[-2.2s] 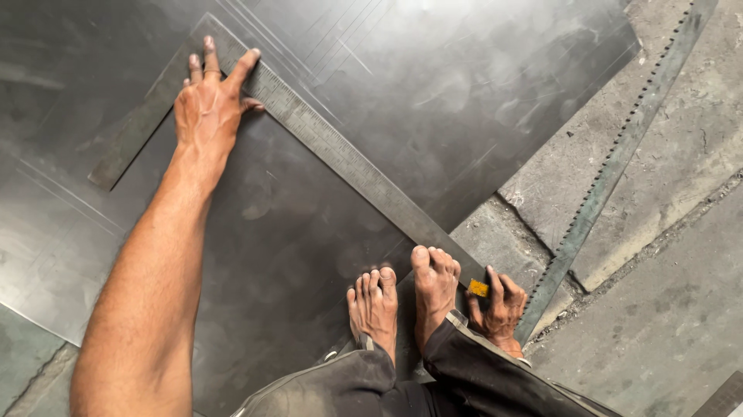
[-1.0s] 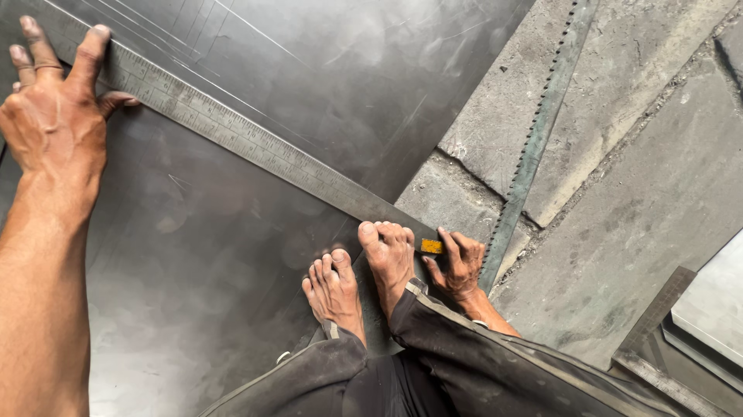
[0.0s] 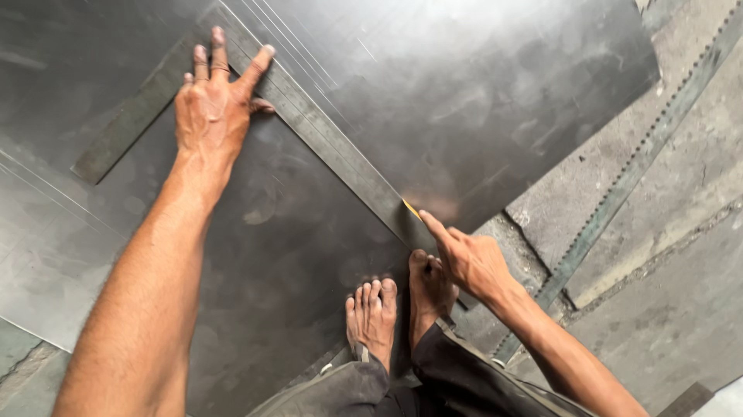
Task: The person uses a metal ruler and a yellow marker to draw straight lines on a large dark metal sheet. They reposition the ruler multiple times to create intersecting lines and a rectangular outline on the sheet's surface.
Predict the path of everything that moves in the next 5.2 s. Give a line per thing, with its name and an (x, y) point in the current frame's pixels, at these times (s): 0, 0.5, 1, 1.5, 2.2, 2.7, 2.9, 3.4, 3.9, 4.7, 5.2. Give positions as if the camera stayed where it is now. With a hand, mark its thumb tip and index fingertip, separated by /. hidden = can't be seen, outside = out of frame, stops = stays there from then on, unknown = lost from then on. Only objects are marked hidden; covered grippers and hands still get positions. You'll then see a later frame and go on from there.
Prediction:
L-shaped metal ruler: (331, 145) (331, 151) (327, 149) (328, 151) (326, 162) (319, 154) (318, 154) (320, 163) (306, 165) (312, 156) (310, 158)
yellow marker: (412, 210) (315, 103) (477, 277) (463, 305) (458, 309) (459, 308) (461, 307) (478, 253) (325, 167) (463, 281) (452, 304)
left hand: (273, 104)/(271, 45) (273, 111)/(254, 36) (268, 116)/(264, 47) (262, 108)/(260, 42) (252, 107)/(248, 47) (249, 107)/(238, 54) (250, 106)/(238, 55) (250, 119)/(242, 63) (253, 128)/(234, 61) (249, 126)/(246, 60) (246, 118)/(240, 52)
right hand: (441, 255)/(434, 212) (354, 126)/(328, 108) (497, 296)/(490, 273) (452, 307)/(476, 289) (450, 307)/(474, 288) (449, 309)/(473, 288) (450, 308)/(473, 286) (479, 281)/(475, 248) (368, 193)/(335, 159) (474, 302)/(467, 280) (440, 312)/(461, 291)

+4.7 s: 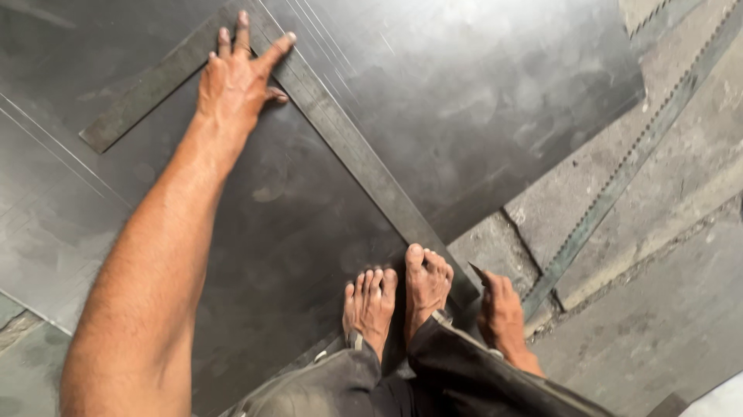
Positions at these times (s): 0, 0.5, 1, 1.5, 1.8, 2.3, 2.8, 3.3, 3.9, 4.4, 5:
L-shaped metal ruler: (342, 139) (341, 140) (341, 142) (341, 159) (336, 160) (336, 163) (332, 155) (320, 144) (320, 149) (319, 141) (322, 155)
yellow marker: (477, 272) (464, 296) (455, 296) (451, 303) (446, 303) (450, 303) (490, 290) (390, 190) (310, 100) (464, 256) (437, 292)
left hand: (285, 103)/(292, 37) (283, 95)/(287, 29) (280, 88)/(282, 22) (260, 92)/(260, 39) (267, 72)/(271, 39) (255, 77)/(265, 49) (266, 101)/(264, 43) (264, 94)/(262, 30) (269, 105)/(262, 32) (264, 103)/(267, 29) (254, 100)/(281, 26)
right hand: (486, 293)/(481, 272) (450, 304)/(473, 283) (448, 301)/(471, 283) (441, 307)/(464, 287) (436, 308)/(460, 289) (438, 306)/(462, 286) (479, 302)/(491, 282) (416, 220)/(406, 192) (343, 124)/(325, 109) (473, 280)/(472, 262) (446, 292)/(452, 272)

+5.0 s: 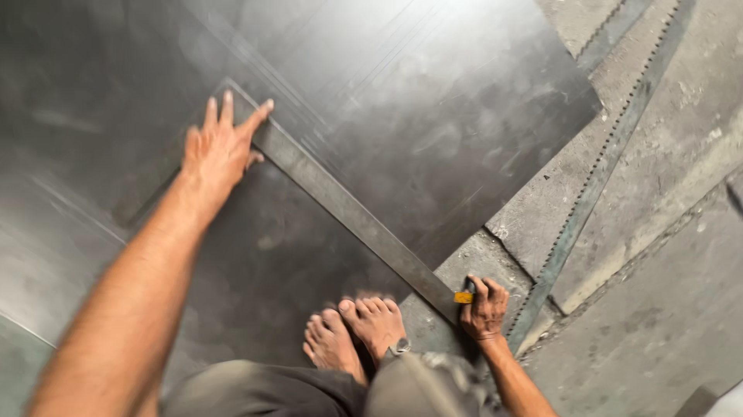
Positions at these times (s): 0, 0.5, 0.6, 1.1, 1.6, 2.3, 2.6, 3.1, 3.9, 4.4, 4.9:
L-shaped metal ruler: (327, 191) (333, 181) (328, 183) (332, 193) (336, 200) (327, 197) (322, 193) (309, 197) (312, 199) (322, 201) (319, 205)
yellow marker: (463, 297) (465, 307) (462, 307) (458, 312) (457, 321) (460, 324) (473, 323) (376, 233) (431, 284) (443, 321) (440, 323)
left hand: (261, 159)/(271, 96) (265, 151)/(263, 92) (267, 153)/(264, 95) (266, 150)/(265, 98) (254, 155)/(251, 113) (260, 156)/(252, 113) (262, 160)/(257, 111) (256, 164)/(251, 119) (257, 166)/(253, 121) (256, 170)/(257, 118) (255, 167)/(255, 115)
right hand: (473, 295)/(473, 274) (457, 313)/(480, 293) (453, 315)/(475, 296) (452, 315)/(473, 297) (451, 326)/(475, 307) (451, 328)/(473, 306) (468, 322)/(482, 300) (411, 264)/(391, 232) (460, 302)/(431, 276) (444, 331)/(459, 303) (433, 330)/(450, 309)

